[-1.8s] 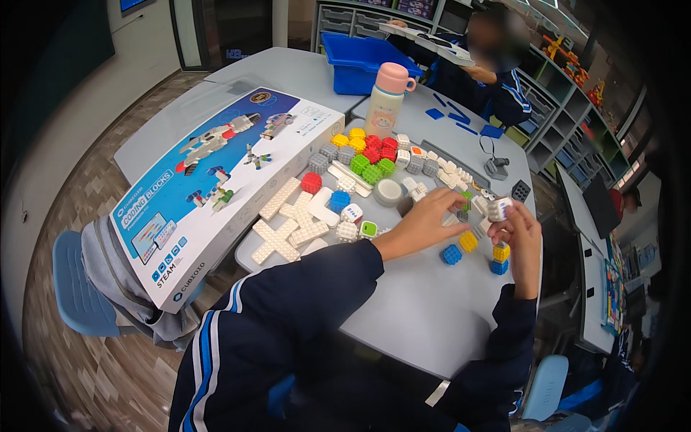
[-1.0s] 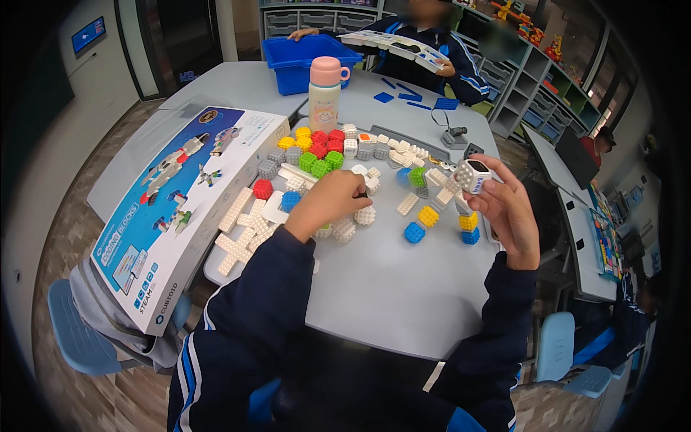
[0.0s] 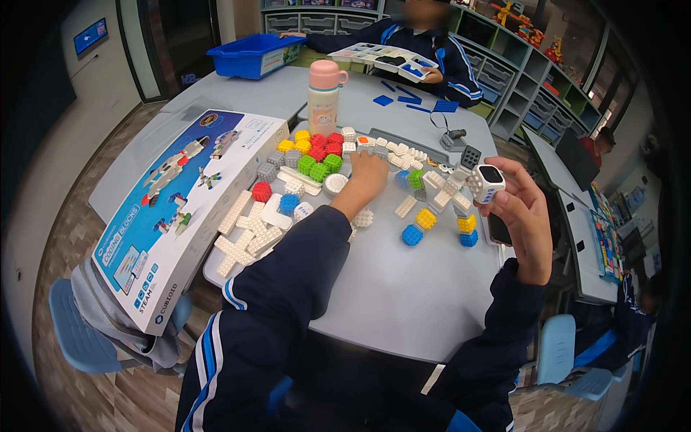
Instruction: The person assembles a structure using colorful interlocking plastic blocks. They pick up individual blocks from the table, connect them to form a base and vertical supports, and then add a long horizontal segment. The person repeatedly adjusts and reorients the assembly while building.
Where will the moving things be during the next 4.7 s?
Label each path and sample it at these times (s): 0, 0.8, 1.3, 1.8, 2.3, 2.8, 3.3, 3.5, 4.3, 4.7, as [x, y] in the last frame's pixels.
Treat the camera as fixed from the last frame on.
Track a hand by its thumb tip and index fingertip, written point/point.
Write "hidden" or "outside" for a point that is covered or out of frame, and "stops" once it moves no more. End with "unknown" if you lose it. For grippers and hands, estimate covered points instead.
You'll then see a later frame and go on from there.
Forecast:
white cube with black face and handwritten label: [486, 184] [495, 182] [521, 189] [514, 197] [509, 195] [456, 190] [458, 191] [459, 191] [420, 163] [421, 164]
small white connector plate: hidden [472, 157] [501, 178] [497, 192] [490, 197] [445, 202] hidden hidden hidden hidden
left hand: [382, 181]/[377, 170] [457, 173]/[461, 147] [486, 197]/[495, 161] [485, 208]/[484, 180] [480, 213]/[490, 180] [445, 211]/[438, 196] [440, 201]/[446, 181] [442, 201]/[451, 181] [400, 166]/[409, 162] [403, 171]/[407, 160]
right hand: [498, 191]/[485, 160] [502, 198]/[497, 161] [511, 214]/[535, 166] [505, 220]/[524, 179] [501, 215]/[515, 156] [462, 206]/[459, 172] [460, 217]/[461, 170] [460, 216]/[460, 170] [438, 203]/[444, 161] [443, 203]/[447, 165]

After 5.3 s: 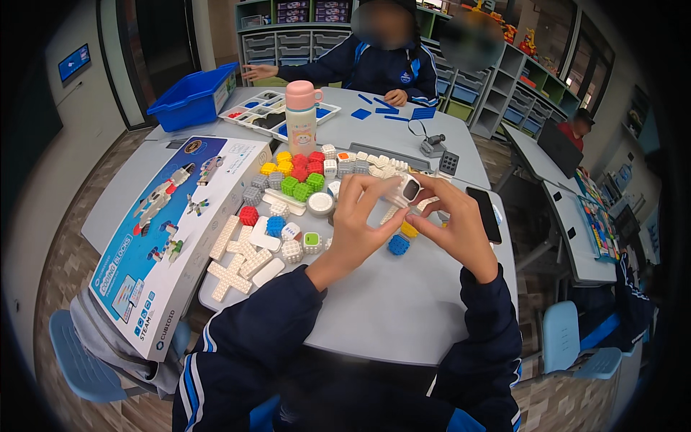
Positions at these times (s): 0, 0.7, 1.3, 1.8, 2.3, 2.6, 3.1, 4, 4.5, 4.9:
white cube with black face and handwritten label: [406, 190] [410, 192] [413, 193] [410, 188] [406, 189] [403, 184] [409, 187] [423, 184] stops
small white connector plate: [393, 198] hidden hidden hidden hidden [395, 194] [405, 200] [413, 194] [423, 195] [423, 196]
left hand: [398, 208]/[399, 178] [408, 217]/[401, 177] [413, 213]/[402, 179] [409, 208]/[402, 184] [408, 208]/[402, 170] [386, 185]/[399, 172] [394, 192]/[407, 194] [393, 208]/[390, 207] [357, 200]/[346, 184] [359, 205]/[350, 184]
right hand: [411, 215]/[412, 177] [413, 214]/[420, 182] [419, 209]/[422, 181] [417, 209]/[418, 178] [415, 213]/[417, 178] [417, 214]/[415, 177] [414, 213]/[418, 178] [421, 202]/[432, 179] [429, 203]/[436, 176] [428, 206]/[434, 179]

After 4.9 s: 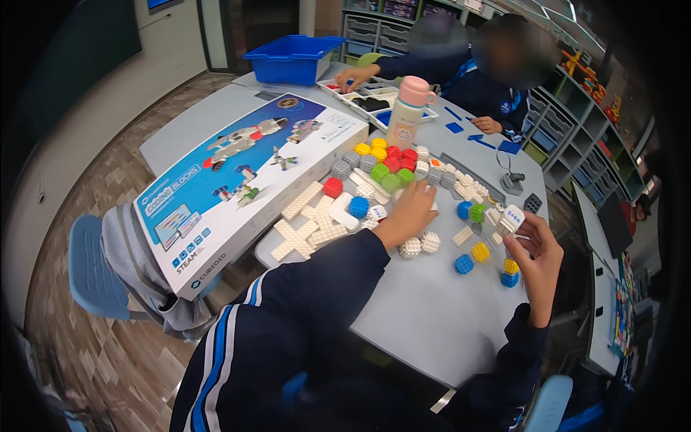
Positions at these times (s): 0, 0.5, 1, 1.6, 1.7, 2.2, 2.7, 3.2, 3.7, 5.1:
white cube with black face and handwritten label: [513, 217] [537, 218] [548, 219] [562, 223] [561, 224] [548, 225] [548, 225] [549, 223] [600, 246] [579, 249]
small white connector plate: [505, 227] [529, 227] [539, 227] [551, 229] [550, 230] [538, 232] [538, 232] [540, 233] [591, 248] [565, 250]
white cube with purple face: [421, 170] [423, 168] [438, 154] [536, 179] [535, 185] [437, 180] [443, 190] [443, 190] [443, 190] hidden
white studded cube: [422, 154] [422, 154] [422, 154] [422, 154] [422, 154] [422, 154] [433, 150] [444, 146] [575, 251] [559, 253]
left hand: [435, 214]/[434, 191] [423, 174]/[419, 164] [441, 160]/[435, 147] [532, 169]/[529, 159] [530, 188]/[529, 168] [440, 187]/[436, 171] [443, 164]/[437, 156] [441, 155]/[445, 139] [565, 272]/[593, 235] [534, 270]/[559, 232]
right hand: [508, 238]/[519, 215] [531, 238]/[544, 215] [539, 241]/[552, 214] [550, 240]/[566, 225] [549, 241]/[565, 226] [537, 242]/[553, 226] [537, 242]/[554, 225] [538, 245]/[555, 228] [586, 267]/[602, 221] [550, 265]/[573, 226]

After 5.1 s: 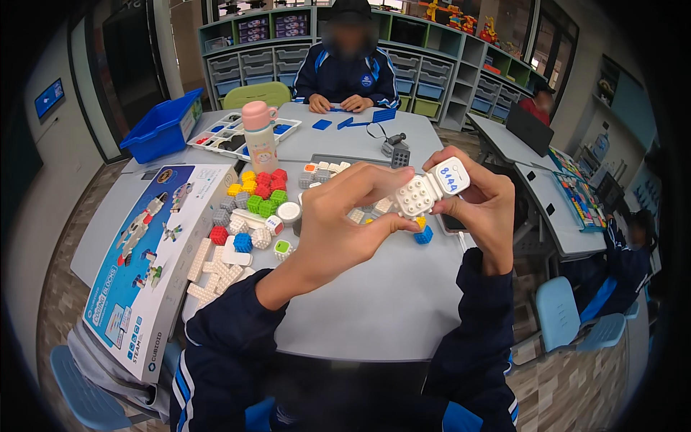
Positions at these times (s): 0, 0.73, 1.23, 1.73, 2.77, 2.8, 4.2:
white cube with black face and handwritten label: [450, 177] [421, 156] [432, 159] [439, 167] [438, 179] [437, 180] [452, 173]
small white connector plate: [433, 187] [409, 173] [427, 174] [439, 184] [436, 199] [435, 200] [448, 190]
white studded cube: [415, 197] [395, 193] [417, 193] [425, 208] [421, 225] [421, 225] [437, 214]
left hand: [407, 224]/[409, 175] [401, 222]/[383, 175] [394, 231]/[385, 177] [331, 211]/[313, 184] [326, 213]/[318, 184] [324, 211]/[316, 183] [340, 177]/[342, 168]
right hand: [424, 211]/[430, 159] [406, 215]/[420, 131] [417, 218]/[430, 134] [436, 223]/[442, 139] [431, 252]/[442, 147] [432, 253]/[442, 147] [446, 241]/[451, 145]

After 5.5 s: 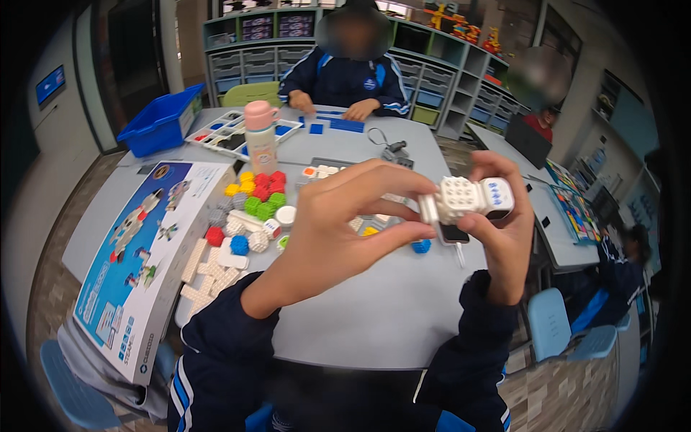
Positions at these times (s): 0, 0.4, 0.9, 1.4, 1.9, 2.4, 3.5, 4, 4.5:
white cube with black face and handwritten label: [494, 197] [489, 203] [496, 205] [512, 214] [496, 256] [536, 244] [495, 220] stops
small white connector plate: [479, 197] [474, 201] [483, 204] [483, 230] [482, 262] [524, 247] [478, 223] stops
white studded cube: [458, 199] [452, 200] [461, 204] [488, 218] [460, 271] [502, 252] [457, 229] [455, 227] [455, 216]
small white connector plate: [428, 210] [426, 201] [433, 208] [433, 244] [430, 284] [474, 260] [431, 235] [426, 230] [429, 215]
gray studded cube: hidden hidden hidden hidden hidden hidden [255, 179] [390, 225] [401, 213]
left hand: [422, 233]/[435, 186] [409, 222]/[423, 179] [424, 223]/[437, 186] [443, 241]/[442, 216] [412, 299]/[426, 259] [307, 232]/[308, 180] [254, 187]/[247, 171] [374, 255]/[401, 197] [400, 245]/[410, 188]
right hand: [449, 225]/[477, 160] [447, 231]/[463, 179] [456, 234]/[474, 185] [493, 242]/[495, 192] [465, 313]/[473, 230] [500, 307]/[516, 219] [457, 252]/[465, 203] [447, 256]/[462, 198] [443, 248]/[467, 196]

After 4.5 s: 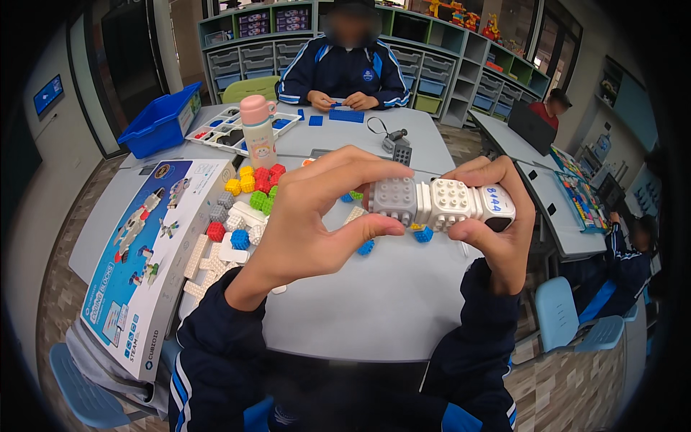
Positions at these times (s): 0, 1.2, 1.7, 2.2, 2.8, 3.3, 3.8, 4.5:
white cube with black face and handwritten label: [494, 205] [426, 228] [516, 191] [521, 191] [491, 182] [504, 186] [506, 188] [497, 187]
small white connector plate: [475, 203] [405, 230] hidden hidden [477, 180] [491, 178] [492, 181] [483, 182]
white studded cube: [450, 202] [380, 231] [487, 187] [489, 190] [455, 177] [468, 169] [469, 173] [461, 179]
small white connector plate: [422, 202] [354, 235] [471, 186] [453, 180] [433, 174] [446, 160] [449, 166] [440, 176]
gray studded cube: [393, 200] [338, 239] [442, 174] [447, 181] [408, 169] [421, 151] [424, 159] [416, 171]
small white connector plate: hidden hidden hidden hidden [361, 130] [394, 145] [396, 146] [391, 165]
left hand: [394, 234]/[402, 174] [321, 121]/[396, 165] [320, 121]/[327, 132] [339, 177]/[343, 174] [364, 132]/[356, 122] [381, 162]/[386, 141] [381, 159]/[389, 126] [378, 173]/[383, 149]
right hand: [438, 235]/[462, 181] [369, 263]/[396, 216] [506, 200]/[491, 162] [511, 209]/[495, 161] [451, 189]/[459, 151] [451, 184]/[479, 150] [454, 196]/[482, 153] [450, 198]/[467, 164]

